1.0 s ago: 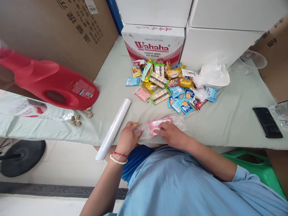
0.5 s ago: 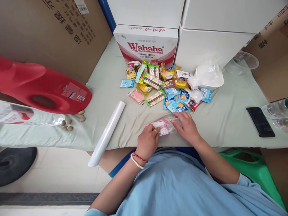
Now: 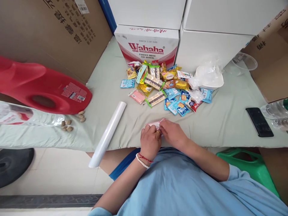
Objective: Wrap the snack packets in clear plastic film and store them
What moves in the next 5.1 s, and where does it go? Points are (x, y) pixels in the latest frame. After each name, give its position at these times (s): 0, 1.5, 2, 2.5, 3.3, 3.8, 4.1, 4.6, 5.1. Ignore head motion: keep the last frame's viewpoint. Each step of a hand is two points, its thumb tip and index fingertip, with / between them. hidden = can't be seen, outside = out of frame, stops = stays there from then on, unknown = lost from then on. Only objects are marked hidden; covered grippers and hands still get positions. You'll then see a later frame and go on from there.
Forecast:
pink snack packet: (156, 125) (226, 97) (231, 81) (235, 68) stops
clear plastic film sheet: (156, 125) (229, 94) (233, 76) (237, 60) hidden hidden hidden hidden hidden
clear plastic film sheet: (196, 95) (196, 95) (196, 95) (196, 95) (166, 124) (161, 124) (168, 128) (173, 131) (170, 124)
left hand: (157, 132)/(160, 134) (156, 131)/(153, 123) unknown
right hand: (163, 126)/(161, 128) (232, 95)/(231, 91) unknown

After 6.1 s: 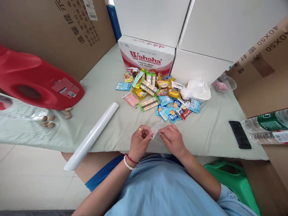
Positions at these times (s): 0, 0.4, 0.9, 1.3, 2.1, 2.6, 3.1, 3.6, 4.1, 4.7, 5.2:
clear plastic film sheet: (155, 131) (154, 140) (153, 137) (161, 139) (159, 130) (156, 129) (156, 133) (160, 133) stops
left hand: (155, 132)/(149, 133) (131, 130)/(129, 134) (126, 125)/(130, 130) (146, 129)/(144, 133) (149, 125)/(139, 115) (128, 128)/(132, 124) (147, 134)/(153, 130) (144, 138)/(142, 125) (139, 142)/(138, 127) (146, 121)/(148, 124) (145, 137)/(148, 124)
right hand: (160, 135)/(158, 132) (180, 127)/(180, 128) (182, 125)/(182, 125) (184, 125)/(185, 126) (181, 120)/(183, 122) (188, 123)/(190, 120) (166, 126)/(157, 124) (179, 162)/(174, 159) (142, 144)/(139, 136) (142, 153)/(137, 146) (145, 160)/(137, 159)

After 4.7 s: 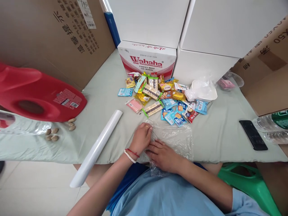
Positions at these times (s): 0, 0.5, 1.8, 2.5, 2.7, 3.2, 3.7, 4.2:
clear plastic film sheet: (171, 141) (171, 141) (161, 141) stops
green-edged snack bar packets: (153, 101) (153, 101) (151, 92) (168, 144) (190, 163) (162, 139) (161, 140) (162, 141)
left hand: (151, 128)/(154, 131) (152, 144)/(153, 129) (145, 165)/(153, 137) (145, 164)/(153, 137) (145, 164)/(153, 137) (143, 164)/(152, 137) stops
right hand: (150, 162)/(144, 155) (154, 171)/(145, 170) (152, 97)/(154, 88) (175, 154)/(171, 147) (201, 170)/(192, 163) (166, 146)/(163, 135) (162, 147)/(161, 134) (165, 148)/(162, 135)

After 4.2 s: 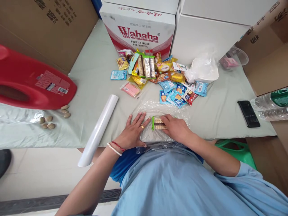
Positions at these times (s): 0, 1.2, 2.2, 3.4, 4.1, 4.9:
clear plastic film sheet: (161, 127) (161, 127) (165, 123) (175, 122) (158, 120) (175, 118)
green-edged snack bar packets: (161, 124) (165, 123) (160, 125) (168, 124) (158, 121) (172, 120)
left hand: (145, 144)/(150, 118) (127, 112)/(127, 109) (157, 125)/(160, 122) (164, 126)/(166, 124) (162, 130)/(165, 129) (178, 130)/(186, 130)
right hand: (164, 129)/(161, 118) (183, 108)/(181, 107) (165, 128)/(159, 128) (180, 116)/(179, 113) (165, 121)/(163, 123) (190, 121)/(181, 123)

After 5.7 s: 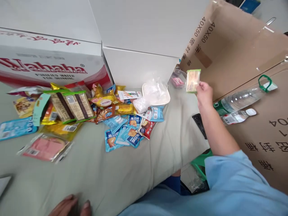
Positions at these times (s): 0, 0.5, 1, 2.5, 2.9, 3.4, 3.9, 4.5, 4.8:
clear plastic film sheet: (193, 80) (175, 77) (173, 78) hidden hidden hidden hidden hidden hidden
green-edged snack bar packets: (193, 80) (176, 77) (176, 80) stops
clear plastic film sheet: hidden hidden (152, 89) (131, 171) (131, 175) (129, 173) (119, 176) (122, 160) (120, 160)
right hand: (195, 84)/(195, 83) (177, 77)/(178, 78) (167, 86)/(165, 87) (138, 173)/(145, 159) (144, 171)/(144, 162) (148, 167)/(144, 154) (134, 191)/(129, 175) (107, 213)/(117, 182) (102, 215)/(112, 195)

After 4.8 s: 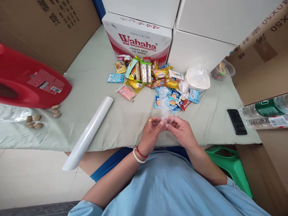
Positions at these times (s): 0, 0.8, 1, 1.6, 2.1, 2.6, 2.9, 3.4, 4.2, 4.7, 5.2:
clear plastic film sheet: (164, 112) (150, 124) (154, 127) (150, 126) (155, 127) (153, 124) (152, 123) (155, 123) (154, 126) stops
left hand: (164, 122)/(160, 122) (126, 123)/(122, 122) (140, 130)/(144, 125) (140, 147)/(143, 125) (137, 148)/(143, 124) (125, 138)/(135, 122) (119, 137)/(131, 122) (142, 123)/(146, 119) (146, 124)/(142, 110) stops
right hand: (164, 124)/(164, 122) (170, 118)/(170, 118) (171, 116)/(169, 115) (166, 128)/(162, 119) (193, 147)/(185, 143) (136, 151)/(131, 138) (138, 145)/(128, 140) (138, 144)/(129, 142) (147, 80)/(151, 74) (137, 71)/(143, 67) (140, 87)/(141, 72)

